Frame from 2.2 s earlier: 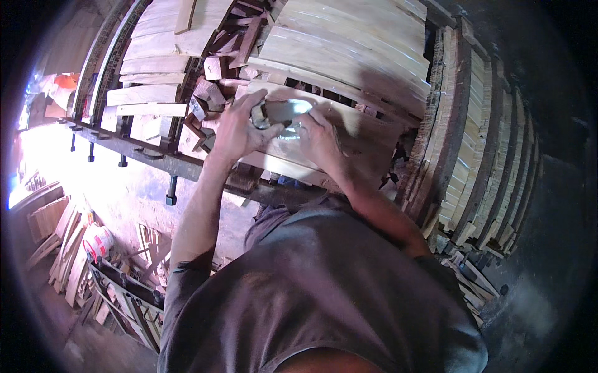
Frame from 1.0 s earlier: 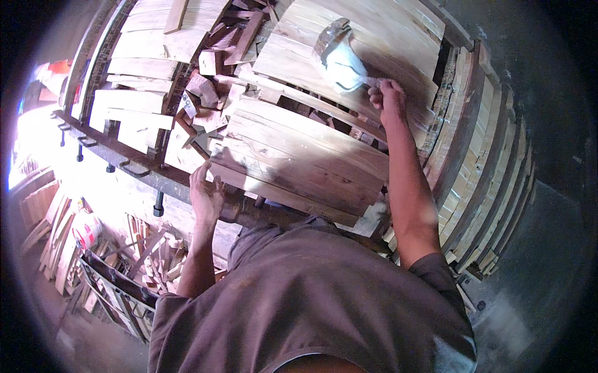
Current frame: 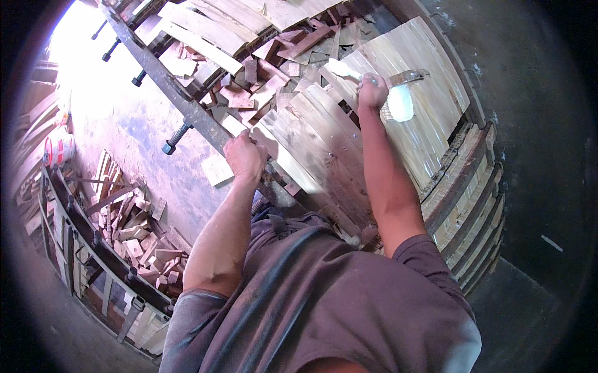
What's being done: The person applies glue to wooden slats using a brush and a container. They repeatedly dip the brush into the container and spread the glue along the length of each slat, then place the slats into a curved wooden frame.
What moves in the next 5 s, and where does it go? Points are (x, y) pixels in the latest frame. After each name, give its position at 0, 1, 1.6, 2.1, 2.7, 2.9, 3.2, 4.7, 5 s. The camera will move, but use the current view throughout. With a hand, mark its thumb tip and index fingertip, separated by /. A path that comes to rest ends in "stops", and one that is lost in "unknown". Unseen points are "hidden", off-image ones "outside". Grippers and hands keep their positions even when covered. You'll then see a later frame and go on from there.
glue brush: (349, 74) (391, 137) (404, 164) (414, 182) (425, 197) (413, 174) (387, 133) (346, 84) (388, 145)
left hand: (254, 143)/(249, 134) (248, 142)/(242, 130) (244, 140)/(238, 130) (238, 139)/(233, 126) (241, 140)/(234, 127) (243, 139)/(236, 128) (247, 141)/(244, 134) stops
right hand: (365, 76)/(366, 77) (404, 141)/(404, 142) (418, 176)/(417, 175) (421, 194)/(422, 192) (424, 205)/(429, 202) (414, 180)/(417, 176) (391, 137)/(394, 133) (358, 99)/(361, 92) (392, 160)/(397, 155)

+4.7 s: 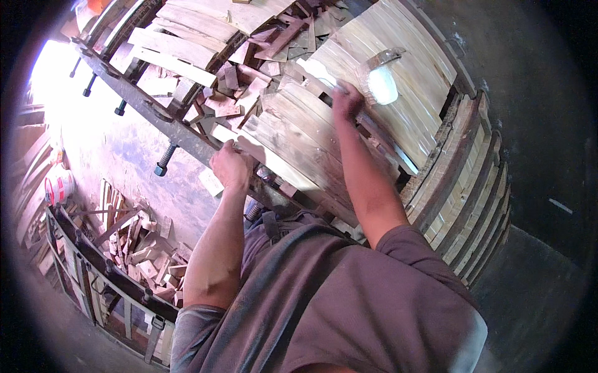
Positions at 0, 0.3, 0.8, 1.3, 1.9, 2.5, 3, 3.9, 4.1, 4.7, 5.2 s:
glue brush: (324, 76) (378, 130) (382, 95) (373, 88) (330, 77) (392, 119) (388, 95) (318, 64) (334, 78) (385, 133) (408, 163)
left hand: (238, 152)/(233, 142) (235, 152)/(232, 143) (238, 154)/(230, 143) (237, 154)/(231, 144) (238, 153)/(234, 144) (238, 153)/(230, 143) (237, 153)/(231, 143) (238, 154)/(232, 144) (238, 154)/(231, 143) (232, 153)/(227, 141) (227, 151)/(218, 140)
right hand: (338, 89)/(341, 81) (385, 145)/(389, 139) (396, 95)/(397, 93) (394, 95)/(389, 95) (347, 79)/(348, 77) (407, 125)/(408, 124) (403, 94)/(400, 94) (333, 63)/(338, 63) (347, 78)/(351, 77) (396, 137)/(398, 137) (417, 173)/(421, 172)

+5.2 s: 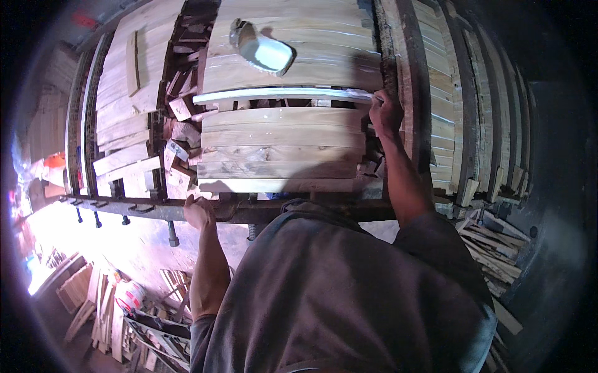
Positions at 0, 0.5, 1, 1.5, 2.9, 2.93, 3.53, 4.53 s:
glue brush: (360, 95) (390, 102) (301, 92) (194, 103) (273, 64) stops
left hand: (200, 201)/(192, 197) (200, 200)/(192, 197) (200, 199)/(195, 196) (205, 201)/(200, 197) (199, 110)/(192, 105) (200, 111)/(194, 106) (200, 117)/(192, 111) (203, 119)/(191, 111)
right hand: (374, 99)/(377, 95) (397, 109)/(400, 105) (308, 96)/(309, 92) (200, 106)/(196, 100) (376, 109)/(377, 108) (375, 110)/(377, 108) (380, 108)/(383, 106) (383, 110)/(385, 110)

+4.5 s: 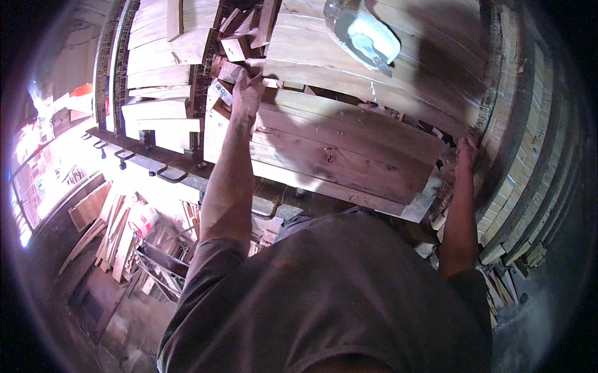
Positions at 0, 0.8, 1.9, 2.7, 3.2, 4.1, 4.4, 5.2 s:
glue brush: (373, 54) (373, 54) (383, 47) (377, 61) (290, 87) (357, 119) (388, 136) (444, 163)
left hand: (260, 86)/(246, 71) (257, 98)/(246, 84) (256, 191)/(251, 176) (249, 178)/(241, 167) (252, 180)/(247, 172) (247, 177)/(241, 164) stops
right hand: (460, 134)/(460, 134) (438, 158)/(443, 150) (396, 46)/(395, 43) (407, 74)/(396, 75) (315, 76)/(317, 81) (384, 120)/(387, 118) (414, 139)/(414, 139) (459, 172)/(464, 171)

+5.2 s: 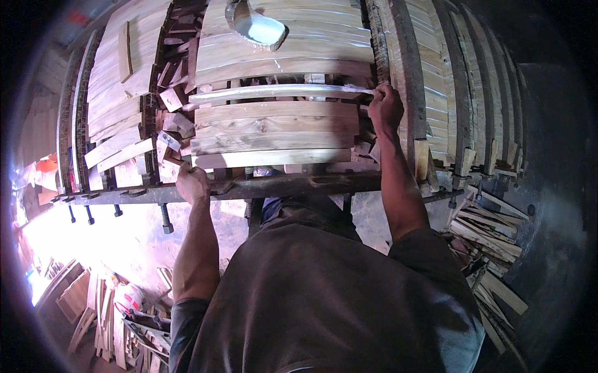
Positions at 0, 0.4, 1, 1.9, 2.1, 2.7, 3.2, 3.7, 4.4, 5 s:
glue brush: (358, 90) (376, 89) (281, 83) (206, 89) (241, 86) (324, 86) (209, 84) (191, 116) (278, 94) (305, 97)
left hand: (195, 169)/(189, 165) (194, 170)/(190, 166) (195, 168)/(190, 162) (198, 168)/(193, 163) (197, 169)/(191, 163) (195, 170)/(189, 163) (198, 168)/(193, 163) (203, 167)/(199, 161) (208, 167)/(203, 161) (200, 169)/(194, 162)
right hand: (375, 91)/(379, 89) (389, 96)/(393, 90) (294, 85)/(293, 76) (222, 86)/(217, 78) (260, 85)/(255, 79) (339, 92)/(340, 86) (223, 83)/(223, 77) (205, 109)/(206, 102) (293, 103)/(296, 97) (312, 115)/(315, 109)

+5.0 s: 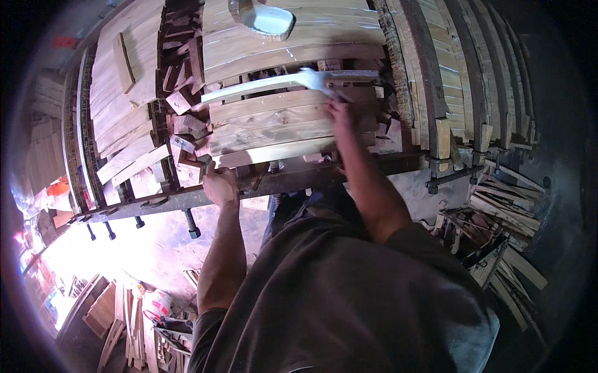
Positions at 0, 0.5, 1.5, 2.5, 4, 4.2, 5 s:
glue brush: (320, 84) (322, 77) (352, 86) (306, 76) (279, 34) stops
left hand: (223, 170)/(215, 164) (221, 172)/(211, 166) (218, 173)/(207, 168) (224, 172)/(215, 166) (209, 118)/(198, 110) (209, 110)/(201, 105) (209, 105)/(198, 104)
right hand: (329, 101)/(331, 95) (341, 93)/(343, 88) (375, 93)/(370, 101) (321, 73)/(326, 78) (382, 88)/(382, 85) (375, 85)/(374, 82) (373, 80)/(374, 76)

